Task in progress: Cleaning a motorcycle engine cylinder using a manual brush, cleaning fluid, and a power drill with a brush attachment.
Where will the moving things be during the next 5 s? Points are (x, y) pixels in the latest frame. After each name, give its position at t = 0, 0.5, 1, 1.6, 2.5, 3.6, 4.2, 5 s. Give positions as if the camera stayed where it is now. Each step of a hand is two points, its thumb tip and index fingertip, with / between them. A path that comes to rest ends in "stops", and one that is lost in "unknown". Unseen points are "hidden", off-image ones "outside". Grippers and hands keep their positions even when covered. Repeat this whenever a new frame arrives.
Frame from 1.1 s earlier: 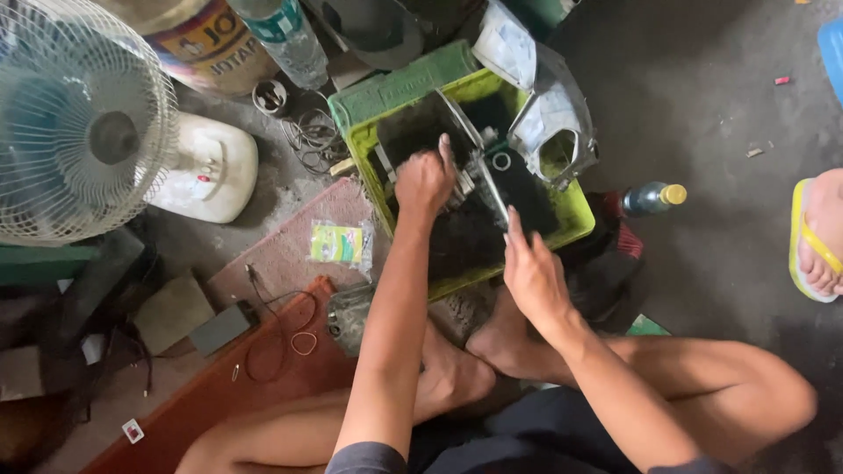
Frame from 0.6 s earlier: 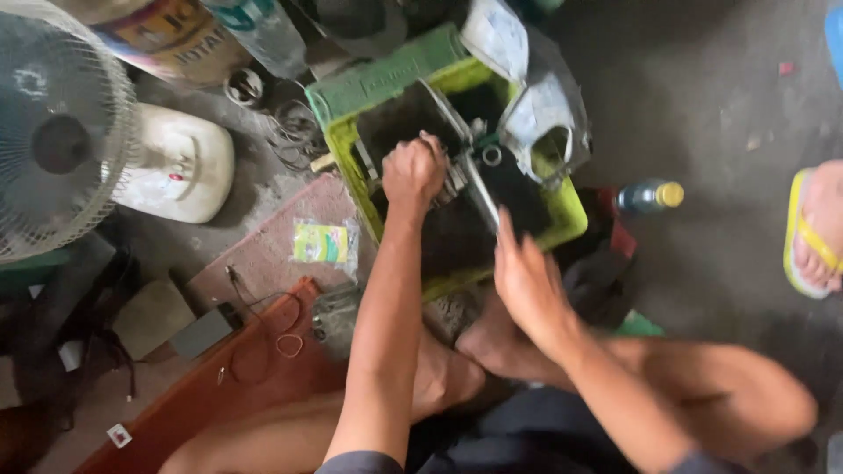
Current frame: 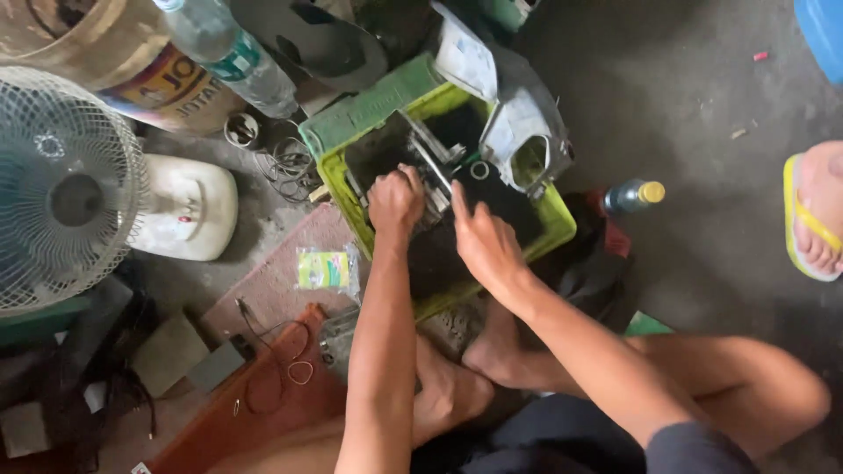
metal engine cylinder: (424, 199) (426, 197) (425, 205) (422, 200) (423, 201) (439, 276) (449, 271) (417, 241)
wire hand brush with red grip: (437, 171) (441, 180) (432, 180) (457, 215) (531, 222) (481, 196) (504, 203) (484, 232)
left hand: (403, 165)/(406, 191) (400, 163)/(404, 188) (401, 171)/(405, 197) (396, 165)/(401, 188) (379, 171)/(388, 190) (410, 210)/(424, 222) (366, 203)/(382, 201) (414, 250)/(387, 242)
right hand: (461, 225)/(456, 188) (465, 233)/(461, 196) (452, 233)/(451, 198) (482, 274)/(480, 235) (556, 279)/(553, 251) (472, 277)/(498, 245) (481, 262)/(500, 251) (503, 287)/(504, 267)

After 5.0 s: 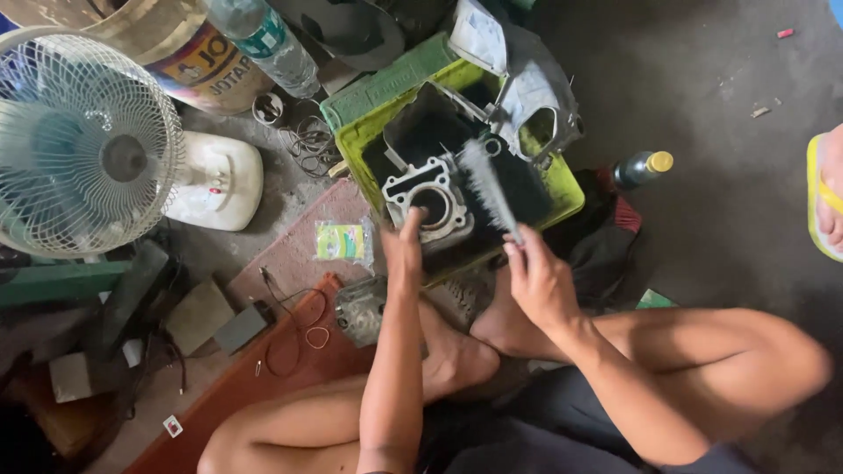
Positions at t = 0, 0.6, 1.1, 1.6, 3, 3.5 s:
metal engine cylinder: (428, 204) (418, 222) (385, 220) (369, 220) (370, 227) (389, 229)
wire hand brush with red grip: (491, 192) (451, 175) (421, 177) (420, 195) (416, 210) (427, 194)
left hand: (424, 210)/(400, 207) (417, 232)/(375, 202) (396, 229)/(347, 188) (384, 232)/(333, 191) (374, 233)/(327, 199) (407, 236)/(349, 195)
right hand: (509, 245)/(510, 227) (477, 233)/(469, 198) (452, 239)/(440, 202) (454, 257)/(441, 218) (451, 271)/(436, 232) (458, 252)/(445, 213)

